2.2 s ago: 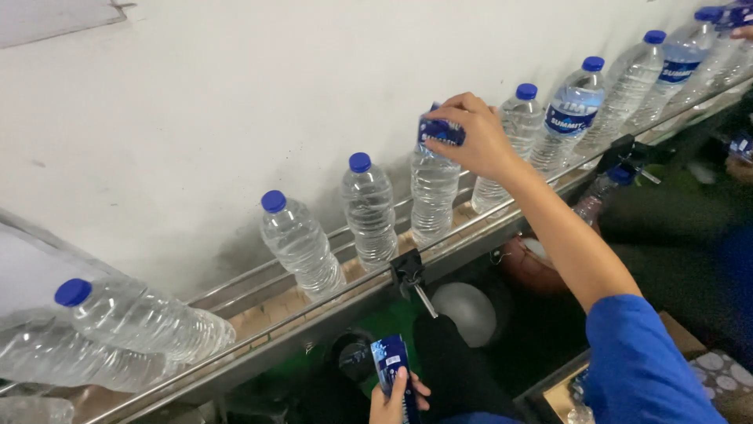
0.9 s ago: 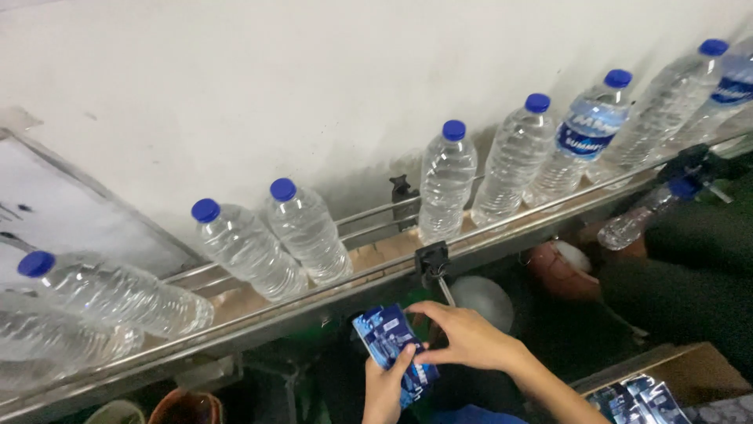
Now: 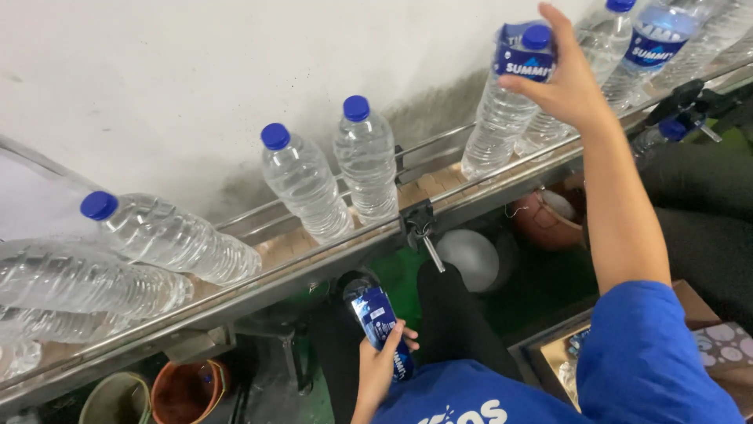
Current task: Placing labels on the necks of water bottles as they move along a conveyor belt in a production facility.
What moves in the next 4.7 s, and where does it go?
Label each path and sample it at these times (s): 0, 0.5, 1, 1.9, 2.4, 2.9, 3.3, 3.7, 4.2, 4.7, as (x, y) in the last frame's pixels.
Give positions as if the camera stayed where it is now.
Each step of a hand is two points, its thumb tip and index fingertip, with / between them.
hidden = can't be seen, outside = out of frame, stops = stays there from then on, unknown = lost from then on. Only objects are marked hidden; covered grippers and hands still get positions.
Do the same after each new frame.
stack of blue labels: (381, 330) (394, 327) (391, 330) (374, 320) (395, 323) (383, 322) (387, 327) (393, 333) (394, 325) (389, 325)
blue Summit sleeve label: (525, 55) (566, 71) (619, 56) outside outside outside outside outside outside hidden
blue Summit sleeve label: hidden hidden hidden (390, 331) (564, 100) outside stops
blue Summit sleeve label: hidden hidden hidden hidden hidden hidden (377, 329) (444, 99) (509, 103) (552, 86)
left hand: (401, 321)/(407, 325) (408, 326)/(415, 318) (412, 329)/(412, 325) (397, 318)/(394, 316) (403, 315)/(416, 309) (401, 316)/(402, 308) (388, 305)/(409, 311) (404, 327)/(414, 316) (410, 319)/(413, 316) (402, 323)/(406, 321)
right hand: (504, 71)/outside (530, 90)/(608, 21) (574, 73)/(643, 32) (407, 338)/(402, 307) (536, 135)/(543, 126) (478, 187)/(495, 177) (413, 296)/(417, 292) (430, 95)/(434, 45) (473, 108)/(531, 41) (511, 106)/(582, 36)

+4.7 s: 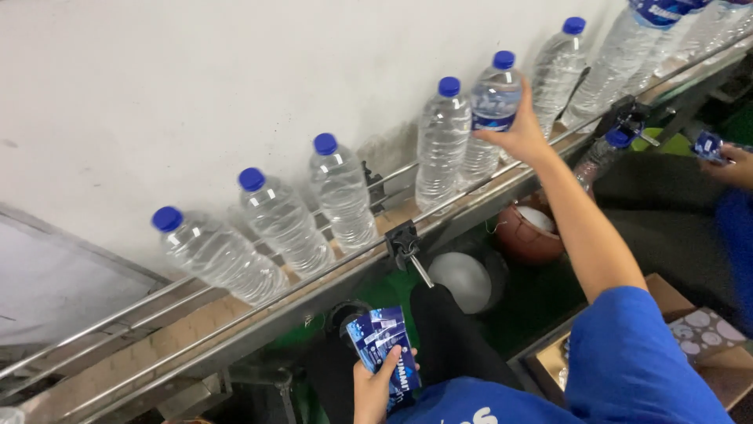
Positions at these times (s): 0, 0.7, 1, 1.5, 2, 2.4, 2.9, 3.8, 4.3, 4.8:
stack of blue labels: (387, 351) (362, 349) (395, 355) (383, 356) (387, 355) (383, 350) (372, 339) (378, 353) (387, 355) (362, 347)
blue Summit sleeve label: (495, 112) (617, 60) (617, 60) (617, 60) (617, 60) (617, 60) (617, 60) (617, 60) hidden hidden
blue Summit sleeve label: hidden (376, 329) (457, 117) (459, 112) (501, 112) (521, 96) (640, 46) (640, 46) (640, 46) hidden
blue Summit sleeve label: hidden hidden hidden hidden hidden hidden (382, 324) (544, 39) (578, 36) hidden
left hand: (399, 347)/(404, 346) (369, 330)/(389, 333) (406, 342)/(418, 355) (393, 352)/(401, 343) (403, 351)/(406, 343) (401, 348)/(401, 344) (378, 326)/(389, 326) (385, 341)/(400, 345) (399, 348)/(404, 340) (364, 334)/(372, 329)
right hand: (475, 136)/(525, 75) (395, 332)/(386, 327) (445, 149)/(448, 126) (443, 122)/(482, 64) (483, 127)/(518, 74) (503, 119)/(551, 68) (402, 331)/(401, 320) (532, 45)/(540, 30) (525, 106)/(574, 58) (373, 346)/(371, 331)

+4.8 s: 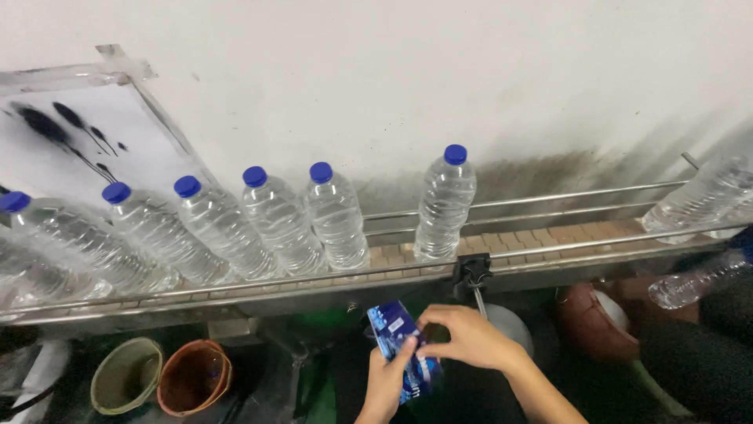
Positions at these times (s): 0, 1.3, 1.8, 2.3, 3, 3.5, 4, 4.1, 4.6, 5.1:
stack of blue labels: (402, 347) (424, 365) (408, 340) (420, 350) (415, 371) (414, 379) (423, 368) (423, 375) (426, 343) (457, 356)
blue Summit sleeve label: hidden (477, 195) outside stops
blue Summit sleeve label: hidden hidden hidden (472, 325) (538, 172) (573, 164) (618, 163) (621, 182) outside outside
left hand: (409, 336)/(417, 336) (437, 366)/(442, 363) (437, 353)/(421, 330) (423, 328)/(436, 335) (427, 365)/(431, 383) (422, 366)/(434, 376) (434, 370)/(439, 369) (435, 368)/(439, 367) (442, 343)/(440, 339) (473, 350)/(477, 371)
right hand: (417, 350)/(419, 336) (448, 214)/(477, 148) (482, 248)/(535, 193) (451, 327)/(449, 319) (482, 168)/(546, 117) (518, 164)/(615, 109) (565, 172)/(669, 124) (570, 179)/(669, 129) (522, 274)/(547, 241) (560, 242)/(568, 230)

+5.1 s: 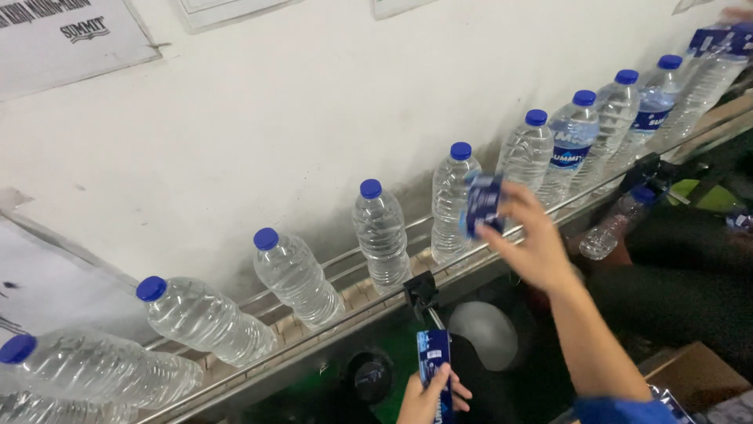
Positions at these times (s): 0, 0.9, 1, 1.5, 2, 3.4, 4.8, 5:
stack of blue labels: (434, 371) (386, 366) (401, 372) (396, 380) (411, 385) (399, 379) (395, 364) (406, 371)
blue Summit sleeve label: (484, 206) (522, 132) (522, 132) (522, 132) (522, 132) (522, 132) hidden hidden
blue Summit sleeve label: hidden (399, 356) (389, 319) (412, 181) (448, 199) (616, 91) stops
blue Summit sleeve label: hidden hidden hidden hidden hidden (398, 165) (619, 93) (619, 93)
left hand: (446, 359)/(456, 378) (394, 355)/(399, 352) (403, 358)/(418, 364) (410, 369)/(422, 382) (421, 382)/(430, 377) (416, 375)/(421, 380) (397, 351)/(399, 353) (405, 348)/(426, 362)
right hand: (477, 235)/(481, 222) (422, 364)/(414, 354) (426, 333)/(414, 323) (408, 197)/(426, 132) (442, 208)/(478, 154) (413, 175)/(411, 154) (414, 364)/(414, 339) (423, 343)/(421, 339)

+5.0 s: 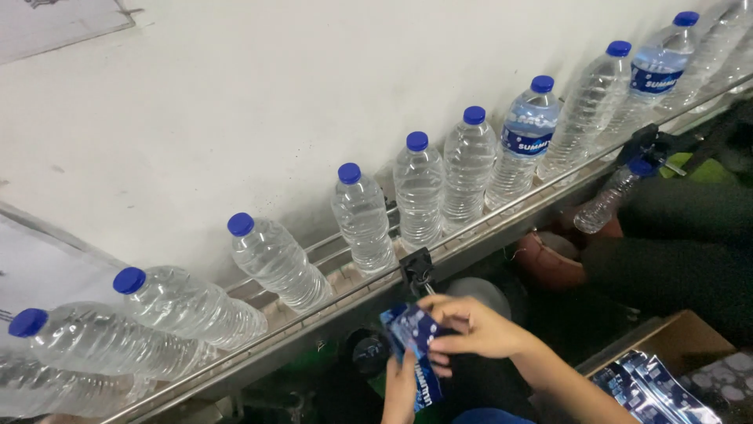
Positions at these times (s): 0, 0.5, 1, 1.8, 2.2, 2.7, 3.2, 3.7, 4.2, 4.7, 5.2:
stack of blue labels: (412, 359) (410, 374) (404, 367) (382, 358) (404, 354) (400, 360) (391, 356) (409, 366) (407, 364) (415, 364) (398, 348)
blue Summit sleeve label: (414, 330) (465, 131) (512, 137) (635, 94) (635, 94) (635, 94) (635, 94) (635, 94) (635, 94) (635, 94) hidden
blue Summit sleeve label: hidden hidden hidden (400, 342) (510, 160) (492, 99) (669, 40) stops
blue Summit sleeve label: hidden hidden hidden hidden hidden hidden hidden (402, 312) (519, 103) (546, 97) (699, 33)
left hand: (410, 337)/(431, 349) (421, 363)/(431, 376) (417, 368)/(422, 361) (392, 347)/(393, 344) (418, 345)/(427, 354) (415, 359)/(414, 350) (418, 355)/(409, 345) (416, 348)/(429, 355) (421, 358)/(430, 357) (437, 365)/(416, 357) (406, 338)/(409, 333)
right hand: (431, 336)/(430, 331) (452, 150)/(478, 85) (486, 154)/(528, 109) (418, 353)/(415, 338) (487, 164)/(491, 157) (485, 116)/(492, 80) (477, 192)/(501, 143) (432, 313)/(431, 308) (493, 119)/(510, 73) (527, 97)/(557, 60) (417, 339)/(411, 312)

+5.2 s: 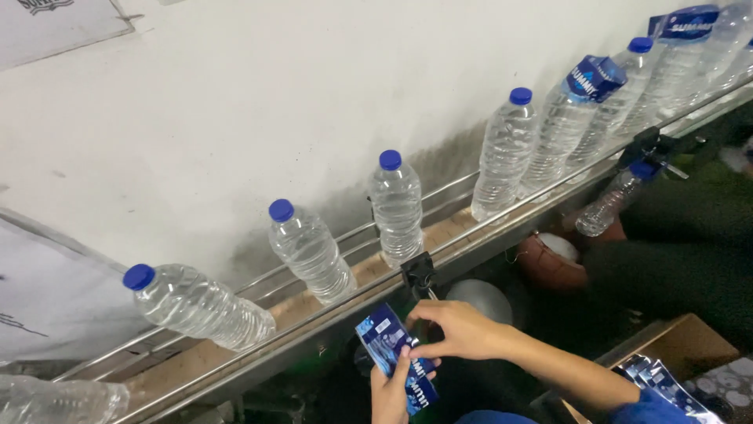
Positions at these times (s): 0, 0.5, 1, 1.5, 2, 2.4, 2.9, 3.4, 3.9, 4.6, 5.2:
stack of blue labels: (395, 356) (404, 367) (395, 369) (403, 364) (401, 363) (386, 370) (403, 369) (396, 378) (401, 375) (373, 353) (361, 317)
blue Summit sleeve label: hidden (446, 136) (478, 122) (513, 113) (567, 96) (567, 96) (567, 96) (567, 96) (567, 96) hidden hidden
blue Summit sleeve label: hidden hidden hidden hidden hidden (402, 354) (469, 122) (494, 122) (606, 67) stops
blue Summit sleeve label: hidden hidden hidden hidden hidden hidden hidden hidden hidden (393, 339) (394, 151)
left hand: (404, 345)/(407, 339) (414, 357)/(428, 365) (408, 363)/(418, 367) (419, 361)/(418, 353) (419, 362)/(415, 353) (388, 351)/(383, 355) (412, 357)/(427, 365) (405, 372)/(417, 368) (418, 369)/(415, 362) (378, 347)/(380, 341) (358, 318)/(357, 292)
right hand: (414, 346)/(409, 319) (443, 163)/(447, 146) (470, 140)/(474, 97) (497, 126)/(531, 76) (523, 146)/(598, 100) (415, 348)/(412, 340) (462, 142)/(467, 125) (482, 136)/(496, 91) (512, 170)/(563, 124) (406, 346)/(405, 338) (389, 165)/(387, 155)

